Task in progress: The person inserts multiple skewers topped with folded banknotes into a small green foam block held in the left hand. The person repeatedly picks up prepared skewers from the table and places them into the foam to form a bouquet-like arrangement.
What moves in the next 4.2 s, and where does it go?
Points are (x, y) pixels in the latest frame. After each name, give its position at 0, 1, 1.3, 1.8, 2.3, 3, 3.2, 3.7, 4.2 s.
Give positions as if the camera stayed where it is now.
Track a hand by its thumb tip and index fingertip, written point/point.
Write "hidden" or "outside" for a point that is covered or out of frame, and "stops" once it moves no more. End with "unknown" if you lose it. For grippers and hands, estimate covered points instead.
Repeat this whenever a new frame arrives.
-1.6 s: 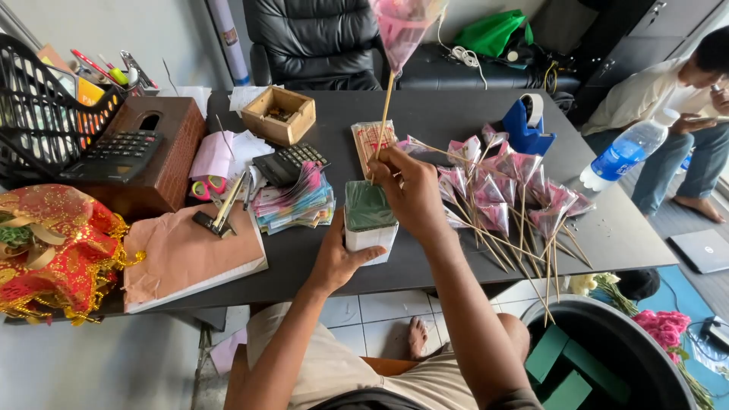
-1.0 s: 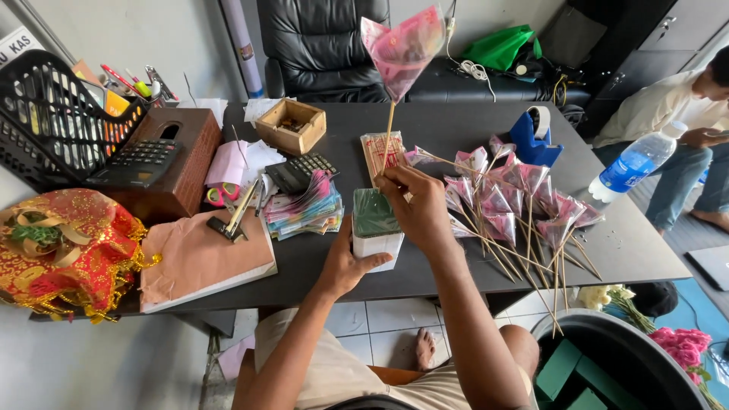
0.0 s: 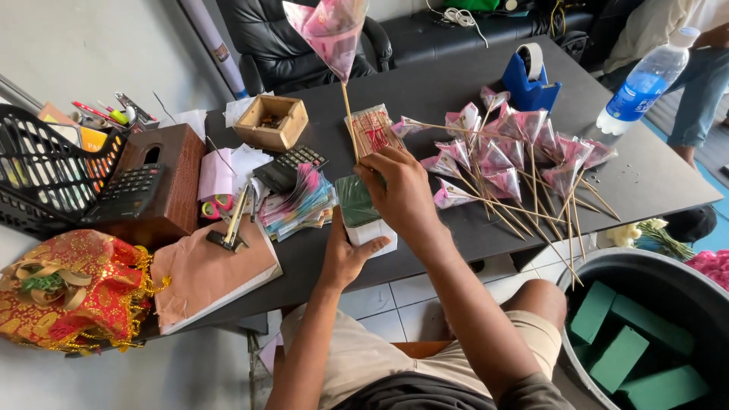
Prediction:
skewer with folded pink banknote: (343, 75) (352, 76) (355, 75) (347, 82) (346, 83) (348, 82) (349, 83) (345, 82) (343, 93)
skewer with folded pink banknote: hidden (526, 178) (545, 82) (387, 40) (413, 45) (393, 52) (392, 52) (500, 74) (496, 128)
left hand: (394, 238)/(363, 200) (390, 240)/(360, 199) (387, 238)/(359, 199) (390, 240)/(360, 202) (390, 240)/(362, 202) (390, 241)/(361, 199) (390, 241)/(363, 202) (328, 191)/(315, 150) (360, 158)/(373, 158)
right hand: (363, 169)/(358, 169) (521, 211)/(518, 205) (515, 155)/(512, 146) (375, 131)/(368, 125) (384, 141)/(378, 135) (376, 146)/(372, 143) (376, 146)/(372, 143) (410, 146)/(401, 143) (400, 176)/(393, 167)

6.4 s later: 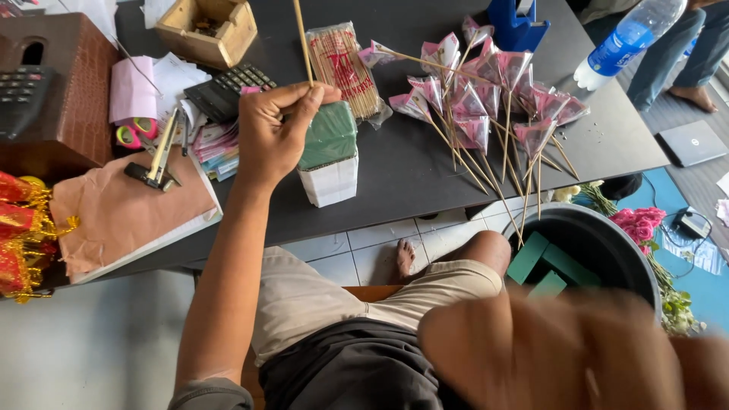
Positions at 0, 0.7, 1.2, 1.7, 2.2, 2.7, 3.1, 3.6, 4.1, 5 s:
green foam block with white base: (328, 154) (328, 154) (328, 154) (339, 153) (352, 239) (352, 296) (357, 297) (359, 305) (362, 310) (361, 315)
skewer with folded pink banknote: (300, 17) outside outside outside (348, 42) (337, 164) (333, 156) (340, 187) (352, 192) (353, 200)
skewer with folded pink banknote: hidden outside outside outside (520, 44) (420, 122) (394, 164) (366, 207) (405, 210) (406, 215)
left hand: (321, 92)/(335, 88) (324, 83)/(333, 71) (325, 88)/(331, 68) (340, 124)/(325, 88) (374, 242)/(340, 184) (360, 287)/(338, 253) (364, 288)/(341, 252) (366, 296)/(346, 262) (370, 307)/(349, 271) (369, 313)/(348, 276)
right hand: (489, 295)/(494, 297) (346, 57)/(339, 49) (343, 61)/(336, 55) (370, 64)/(359, 56) (401, 127)/(388, 117) (390, 211)/(380, 201) (365, 211)/(365, 219) (346, 238)/(350, 247) (352, 250)/(352, 258) (351, 258)/(353, 270)

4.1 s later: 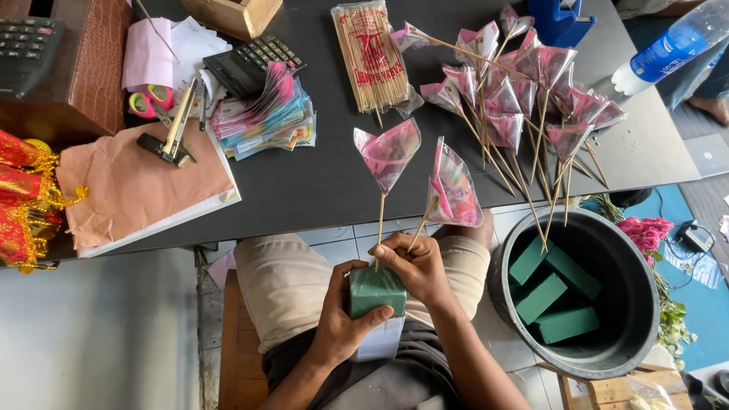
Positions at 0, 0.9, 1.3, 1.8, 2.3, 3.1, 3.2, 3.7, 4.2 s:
skewer with folded pink banknote: (384, 190) (385, 198) (384, 200) (382, 194) (381, 198) (366, 189) (368, 189) (375, 191) (376, 191)
skewer with folded pink banknote: (434, 212) (436, 217) (435, 218) (430, 213) (431, 217) (500, 159) (511, 156) (438, 161) (443, 165)
right hand: (375, 249)/(373, 257) (374, 257)/(374, 270) (374, 257)/(374, 268) (374, 254)/(374, 266) (372, 256)/(373, 270) (461, 230)/(442, 225) (452, 224)/(437, 221) (402, 232)/(389, 225) (406, 236)/(397, 237)

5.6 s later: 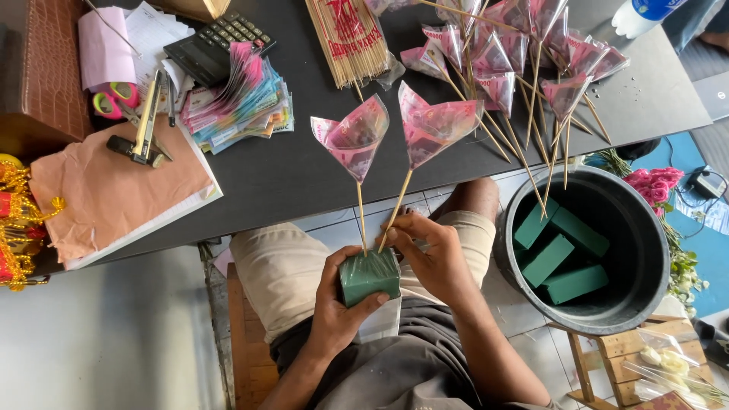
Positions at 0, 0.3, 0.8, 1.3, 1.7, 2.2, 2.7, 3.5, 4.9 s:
skewer with folded pink banknote: (359, 179) (369, 184) (368, 186) (368, 185) (362, 184) (361, 185) (353, 184) (346, 177) (340, 175)
skewer with folded pink banknote: (412, 165) (411, 167) (415, 178) (414, 185) (410, 185) (408, 190) (403, 189) (394, 179) (388, 177)
skewer with folded pink banknote: (505, 110) (505, 110) (505, 110) (505, 110) (505, 110) (505, 110) (505, 110) (506, 113) (470, 156)
right hand: (389, 232)/(383, 229) (388, 230)/(382, 246) (386, 239)/(380, 247) (384, 246)/(379, 241) (389, 241)/(384, 243) (388, 245)/(381, 249) (396, 245)/(391, 234) (528, 181)/(529, 185) (408, 225)/(406, 223)

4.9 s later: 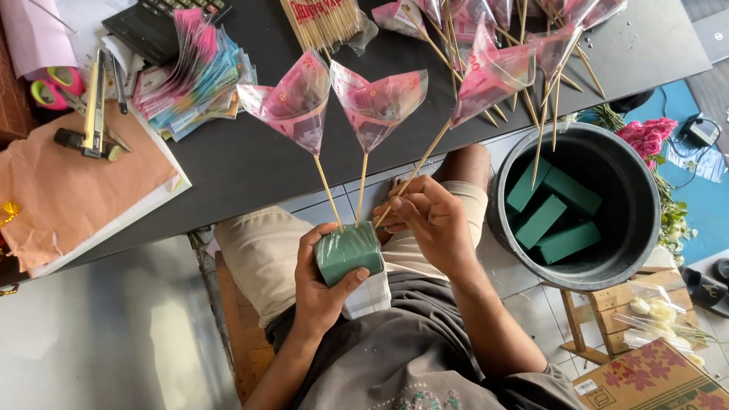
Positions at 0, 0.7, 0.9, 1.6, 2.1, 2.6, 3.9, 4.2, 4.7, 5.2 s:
skewer with folded pink banknote: (314, 151) (319, 157) (323, 164) (330, 160) (328, 162) (329, 161) (332, 164) (325, 163) (302, 150) (309, 154)
skewer with folded pink banknote: (367, 149) (368, 155) (375, 162) (373, 159) (376, 160) (377, 160) (380, 164) (376, 165) (356, 148) (361, 153)
skewer with folded pink banknote: (454, 121) (435, 142) (440, 152) (427, 160) (430, 160) (427, 168) (433, 180) (430, 178) (413, 160) (417, 165)
right hand: (392, 200)/(390, 198) (384, 216)/(388, 221) (383, 226)/(384, 228) (376, 229)/(377, 232) (387, 217)/(388, 224) (382, 226)/(382, 231) (401, 212)/(388, 219) (397, 213)/(390, 219) (387, 220)/(382, 221) (390, 222)/(385, 226)

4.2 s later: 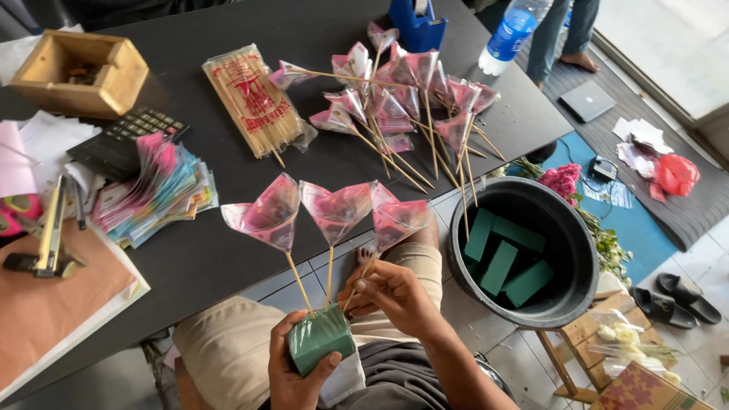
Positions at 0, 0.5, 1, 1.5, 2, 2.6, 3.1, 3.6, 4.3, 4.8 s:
skewer with folded pink banknote: (286, 248) (263, 240) (269, 243) (276, 243) (282, 241) (286, 230) (283, 234) (287, 236) stops
skewer with folded pink banknote: (333, 243) (312, 231) (317, 235) (322, 235) (328, 233) (328, 225) (327, 228) (329, 231) stops
skewer with folded pink banknote: (379, 248) (362, 235) (366, 238) (369, 240) (373, 240) (371, 232) (371, 232) (373, 238) stops
right hand: (355, 284)/(350, 290) (346, 292)/(342, 294) (348, 294)/(345, 298) (349, 295)/(345, 300) (350, 296)/(343, 296) (348, 289)/(341, 295) (346, 288)/(341, 291) (347, 292)/(344, 294) stops

